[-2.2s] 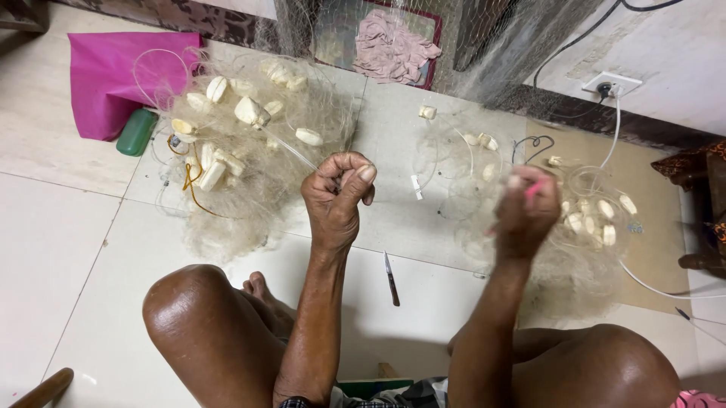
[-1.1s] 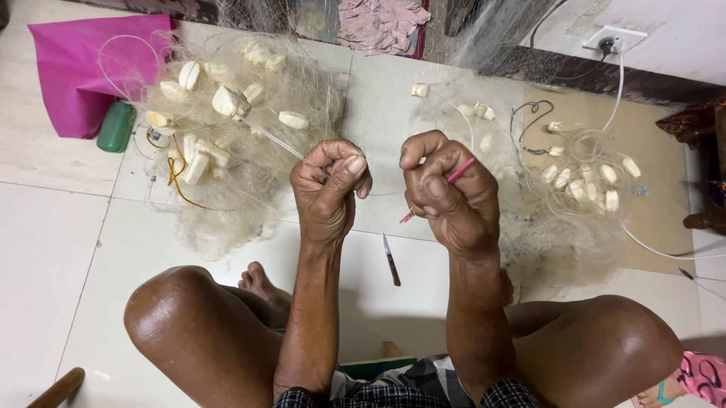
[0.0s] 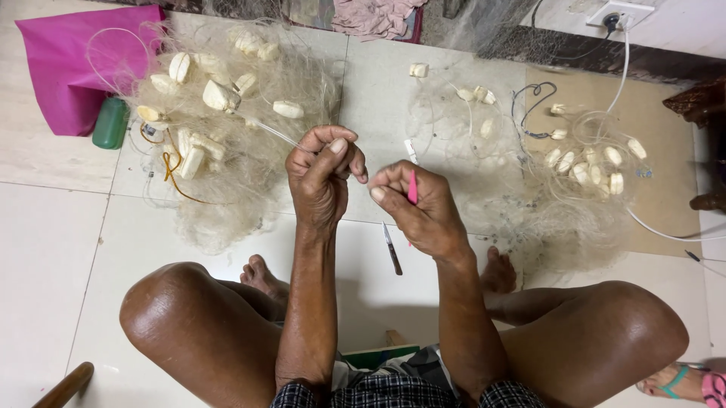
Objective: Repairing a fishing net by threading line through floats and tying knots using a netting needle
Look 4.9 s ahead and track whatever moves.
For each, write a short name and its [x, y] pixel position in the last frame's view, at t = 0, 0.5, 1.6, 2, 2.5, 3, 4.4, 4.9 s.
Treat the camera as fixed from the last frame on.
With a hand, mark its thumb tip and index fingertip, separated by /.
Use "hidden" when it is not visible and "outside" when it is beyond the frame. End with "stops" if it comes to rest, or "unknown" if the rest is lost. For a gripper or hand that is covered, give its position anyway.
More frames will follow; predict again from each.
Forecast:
pink netting needle: [412, 190] [442, 237] [409, 213] [406, 211] [403, 212] [399, 211] [475, 184] [453, 184]
fishing net line with white floats: [284, 137] [285, 141] [288, 142] [282, 140] [280, 140] [278, 139] [322, 161] [299, 161]
left hand: [343, 144]/[352, 138] [351, 155]/[364, 144] [364, 157]/[373, 148] [364, 152]/[364, 155] [366, 149]/[363, 154] [364, 147]/[360, 152] [299, 131]/[329, 121] [259, 129]/[285, 115]
right hand: [374, 189]/[371, 182] [399, 221]/[389, 218] [383, 190]/[376, 195] [379, 187]/[374, 194] [376, 188]/[372, 197] [371, 188]/[368, 200] [450, 155]/[452, 157] [430, 150]/[429, 148]

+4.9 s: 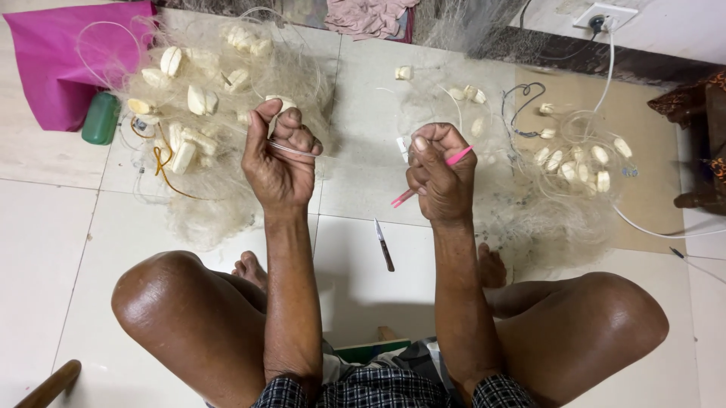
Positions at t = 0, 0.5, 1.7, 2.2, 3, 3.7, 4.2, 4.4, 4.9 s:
pink netting needle: [440, 172] [413, 179] [401, 174] [390, 171] [384, 179] [397, 191] [368, 240] [373, 239] [388, 236]
fishing net line with white floats: [290, 150] [263, 145] [267, 148] [242, 137] [250, 132] [215, 134] [244, 134] [227, 139] [219, 138]
left hand: [250, 118]/[277, 104] [231, 118]/[258, 105] [260, 129]/[263, 128] [261, 124]/[264, 124] [293, 129]/[295, 117] [279, 122]/[284, 106] [314, 136]/[319, 118] [297, 134]/[304, 115] [285, 131]/[293, 114]
right hand: [418, 139]/[417, 137] [427, 134]/[428, 131] [441, 140]/[442, 138] [435, 140]/[436, 138] [429, 140]/[431, 140] [435, 167]/[424, 171] [376, 219]/[378, 227] [404, 216]/[409, 223] [391, 210]/[393, 214]

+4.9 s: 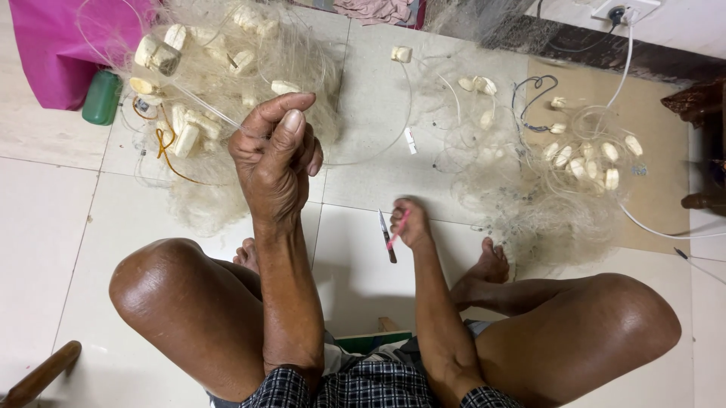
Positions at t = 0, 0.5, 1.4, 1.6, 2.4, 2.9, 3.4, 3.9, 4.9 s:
pink netting needle: [398, 229] [347, 220] stops
small knife with dark handle: [387, 238] [387, 238] [392, 233] [394, 236] [336, 171] [341, 104] [337, 129] [358, 128] [313, 108]
fishing net line with white floats: [230, 121] [232, 135] [221, 141] [221, 137] [225, 122] [226, 116] [249, 114] [263, 120] [279, 114]
left hand: [299, 116]/[308, 99] [305, 136]/[315, 114] [290, 137]/[300, 113] [300, 134]/[307, 109] [308, 117]/[305, 94] [327, 120]/[329, 99] [334, 120]/[349, 104] [347, 129]/[360, 110] [370, 114]/[375, 105]
right hand: [397, 202]/[398, 206] [391, 214]/[393, 229] [387, 244]/[394, 240] [384, 246]/[392, 244] [412, 148]/[397, 144] [390, 108]/[372, 111] [336, 147]/[369, 129] [357, 140]/[367, 126] [392, 105]/[364, 137]

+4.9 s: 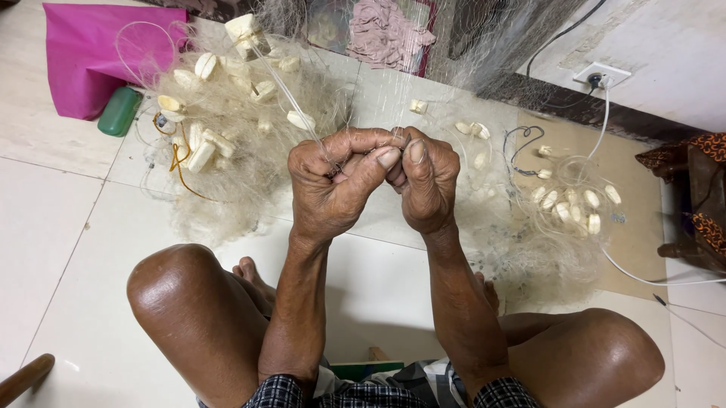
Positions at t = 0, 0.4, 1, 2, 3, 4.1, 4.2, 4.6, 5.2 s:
small knife with dark handle: [399, 138] hidden hidden hidden hidden hidden hidden hidden [390, 267]
fishing net line with white floats: [318, 142] [317, 144] [317, 145] [321, 146] [331, 146] [327, 143] [328, 144] [332, 144] [297, 141]
left hand: [402, 148]/[407, 141] [389, 153]/[394, 148] [393, 156]/[396, 153] [403, 158]/[403, 156] [406, 161]/[408, 159] [409, 157]/[410, 163] [407, 156]/[409, 163] [399, 159]/[402, 159] [280, 114]/[315, 102]
right hand: [415, 142]/[385, 168] [415, 136]/[392, 173] [414, 141]/[398, 181] [417, 145]/[403, 187] [415, 153]/[405, 191] [415, 150]/[400, 189] [415, 149]/[401, 189] [411, 166]/[402, 206] [396, 255]/[395, 256]

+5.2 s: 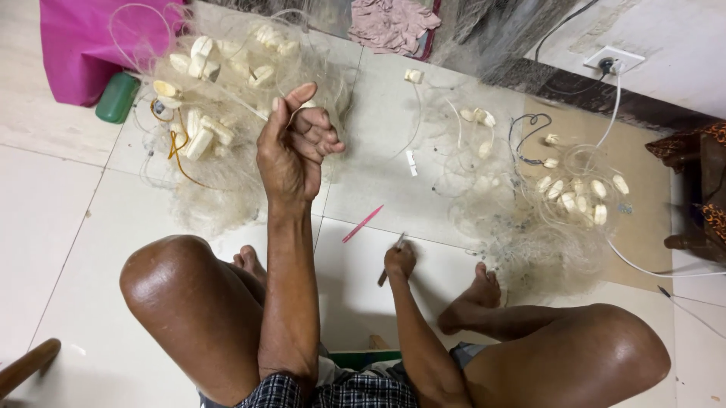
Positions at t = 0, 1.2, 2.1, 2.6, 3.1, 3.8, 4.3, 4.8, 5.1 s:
small knife with dark handle: [391, 258] [379, 278] stops
fishing net line with white floats: [295, 130] [340, 173] [379, 150] [373, 143] [393, 146] [378, 166] [383, 155] [387, 182] [389, 194]
left hand: [277, 102]/[313, 90] [247, 113]/[280, 93] [262, 123]/[294, 97] [253, 121]/[272, 96] [265, 124]/[287, 95] [345, 139]/[384, 122] [311, 128]/[325, 112] [318, 124]/[339, 113] [332, 131]/[353, 122]
right hand: [398, 246]/[397, 247] [457, 161]/[430, 158] [670, 158]/[636, 62] [671, 136]/[680, 89] [656, 138]/[655, 95] [480, 160]/[415, 152] [519, 150]/[501, 161] [496, 153]/[477, 169] [491, 154]/[469, 171]

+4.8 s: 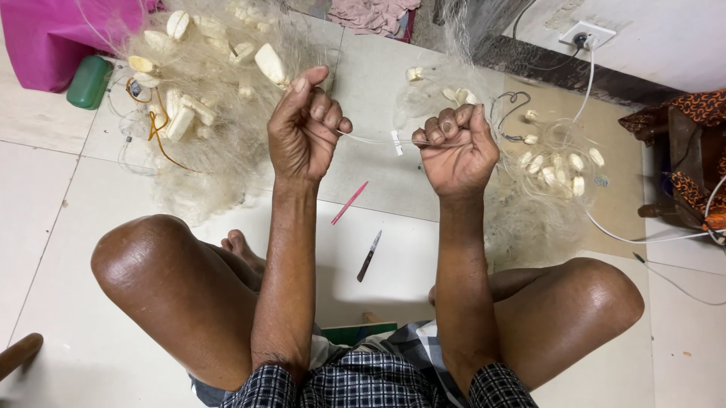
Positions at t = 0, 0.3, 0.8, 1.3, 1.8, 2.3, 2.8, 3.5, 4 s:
fishing net line with white floats: [374, 142] [377, 153] [375, 148] [364, 139] [358, 142] [365, 113] [369, 126] [387, 131] [377, 128]
left hand: [304, 83]/[324, 72] [318, 89]/[339, 79] [327, 98]/[333, 95] [271, 85]/[275, 88] [291, 122]/[288, 110] [188, 102]/[194, 103] [163, 86]/[166, 90] [146, 80]/[148, 81] [122, 62]/[121, 73]
right hand: [479, 109]/[461, 124] [474, 110]/[453, 127] [465, 114]/[440, 126] [531, 114]/[515, 108] [526, 115]/[519, 106] [549, 106]/[538, 115] [573, 117]/[567, 110] [608, 126]/[581, 124] [629, 142]/[608, 141]

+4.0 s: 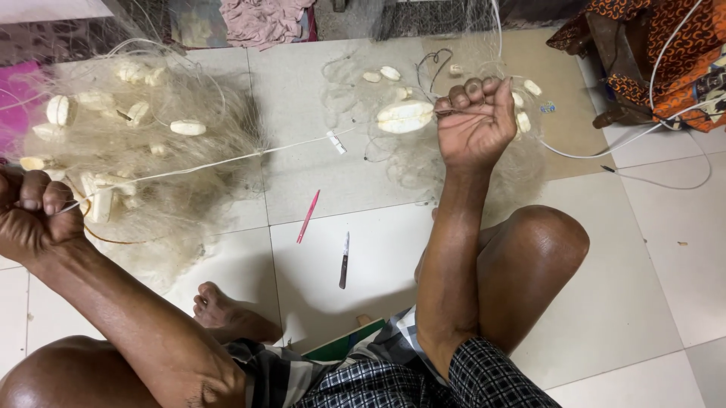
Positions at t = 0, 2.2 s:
fishing net line with white floats: [267, 152] [249, 129]
right hand: [509, 82]/[487, 88] [524, 104]/[496, 86]

